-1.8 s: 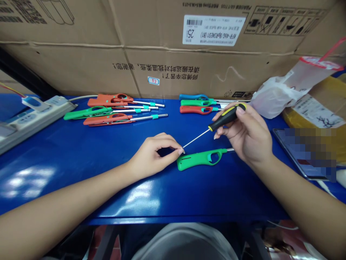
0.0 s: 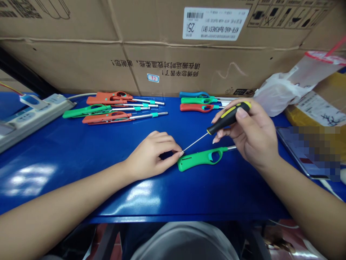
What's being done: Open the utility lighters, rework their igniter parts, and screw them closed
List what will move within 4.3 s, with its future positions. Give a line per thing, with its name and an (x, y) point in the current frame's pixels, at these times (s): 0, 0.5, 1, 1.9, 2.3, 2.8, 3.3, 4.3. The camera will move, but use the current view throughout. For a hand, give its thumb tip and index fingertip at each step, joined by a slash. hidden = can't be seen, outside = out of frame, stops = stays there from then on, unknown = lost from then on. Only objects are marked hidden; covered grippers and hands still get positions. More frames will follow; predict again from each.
black and yellow screwdriver: (222, 122) (233, 117) (205, 125) (204, 131) (203, 133) (201, 139) (195, 140) (199, 137)
left hand: (182, 154)/(181, 156) (186, 171)/(187, 151) (185, 172)/(188, 159) (185, 172)/(189, 157) (186, 172)/(188, 156) (186, 172)/(189, 157) (186, 171)/(188, 161) (188, 171)/(190, 159)
right hand: (235, 111)/(229, 110) (252, 99)/(242, 100) (208, 103)/(211, 111) (207, 120)/(211, 122) (205, 125)/(207, 122) (201, 137)/(204, 132) (200, 147)/(191, 113) (193, 147)/(185, 113)

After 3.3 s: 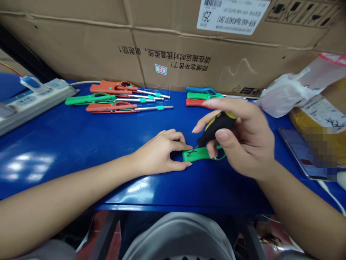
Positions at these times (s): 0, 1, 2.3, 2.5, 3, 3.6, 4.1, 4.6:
right hand: (215, 138)/(215, 101) (206, 139)/(210, 100) (209, 143)/(205, 118) (213, 141)/(202, 111) (212, 141)/(206, 117) (215, 140)/(200, 116) (206, 147)/(203, 121) (213, 138)/(197, 114)

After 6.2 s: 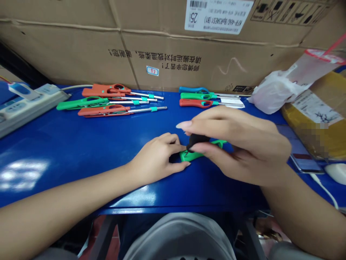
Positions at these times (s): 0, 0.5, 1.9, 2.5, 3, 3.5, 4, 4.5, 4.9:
black and yellow screwdriver: (197, 139) (200, 129) (196, 140) (203, 117) (198, 118) stops
green utility lighter: (199, 154) (200, 152) (200, 152) (181, 148) (184, 135) (182, 135) (183, 138) (180, 141) (182, 135)
left hand: (188, 162)/(189, 153) (188, 161)/(188, 152) (186, 159)/(186, 152) (168, 156)/(168, 142) (170, 138)/(169, 139) (178, 140)/(170, 146) (180, 142)/(170, 151) (177, 145)/(169, 151) (176, 141)/(178, 140)
right hand: (195, 145)/(182, 129) (193, 142)/(186, 113) (202, 147)/(181, 132) (207, 119)/(205, 111) (221, 136)/(215, 128) (211, 138)/(207, 138) (202, 140)/(198, 143) (198, 143)/(196, 148) (198, 139)/(194, 136)

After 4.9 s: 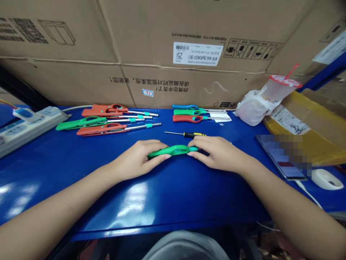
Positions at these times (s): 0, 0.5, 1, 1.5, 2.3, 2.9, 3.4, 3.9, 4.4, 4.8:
black and yellow screwdriver: (188, 134) (188, 134) (188, 134) (188, 134) (203, 134) stops
green utility lighter: (175, 150) (177, 146) (193, 110) stops
orange lighter cover shell: (98, 129) (98, 129) (98, 129) (98, 129) (115, 139) (155, 168) (165, 164) (182, 162) (180, 147) (180, 140)
orange lighter base shell: (99, 133) (99, 133) (99, 133) (99, 133) (117, 141) (155, 172) (165, 166) (183, 166) (183, 157) (183, 157)
left hand: (170, 157)/(171, 155) (170, 150)/(173, 146) (187, 113)/(185, 111) (184, 112)/(184, 106) (129, 142)/(130, 141) (187, 179)/(191, 177) (201, 166)/(201, 164) (170, 171)/(174, 158) (170, 154)/(172, 143) (167, 141)/(166, 136)
right hand: (190, 153)/(187, 151) (190, 145)/(187, 142) (194, 139)/(189, 131) (196, 138)/(190, 133) (208, 138)/(204, 133) (208, 137)/(203, 133) (208, 135)/(201, 132) (196, 171)/(200, 158) (196, 156)/(188, 141) (193, 141)/(194, 142)

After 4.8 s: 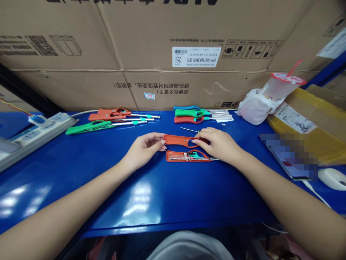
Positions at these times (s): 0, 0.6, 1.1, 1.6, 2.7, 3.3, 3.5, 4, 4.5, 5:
orange lighter base shell: (185, 157) (186, 158) (185, 156) (184, 145) (189, 176) stops
lighter igniter assembly with metal tube: (185, 157) (185, 157) (186, 155) (186, 153) (185, 151) (182, 150) (180, 149) (178, 150) stops
teal lighter trigger: (195, 155) (195, 155) (193, 178) (193, 177) (197, 154) (197, 154) (197, 154) (197, 155) (211, 138) (210, 144)
left hand: (168, 142)/(167, 137) (172, 162)/(176, 155) (173, 163)/(174, 154) (170, 153)/(168, 151) (176, 168)/(182, 157) (168, 153)/(172, 151) (170, 154)/(172, 147) (171, 156)/(175, 152) stops
right hand: (194, 142)/(196, 143) (202, 163)/(201, 158) (201, 152)/(200, 154) (200, 178)/(197, 178) (208, 144)/(208, 145) (212, 148)/(210, 148) (209, 148)/(208, 148) (199, 157)/(196, 157) (213, 140)/(211, 140) (212, 143)/(210, 143)

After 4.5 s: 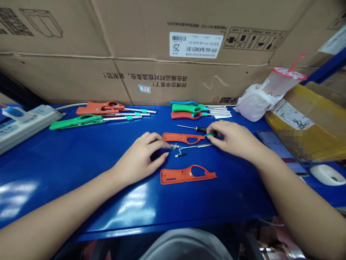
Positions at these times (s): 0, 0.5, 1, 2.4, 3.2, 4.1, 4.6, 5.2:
lighter igniter assembly with metal tube: (175, 147) (176, 149) (176, 150) (182, 154) (183, 164) (183, 161) (184, 163) (184, 167)
left hand: (166, 153)/(171, 149) (165, 153)/(171, 149) (170, 156)/(175, 143) (170, 156)/(178, 151) (176, 168)/(177, 161) (177, 166)/(181, 161) (176, 169)/(181, 163) (175, 171)/(180, 168)
right hand: (212, 137)/(209, 136) (210, 140)/(208, 140) (210, 138)/(209, 138) (193, 157)/(191, 156) (192, 157)/(195, 159) (194, 163)/(194, 164) (189, 160)/(195, 167) (192, 156)/(195, 159)

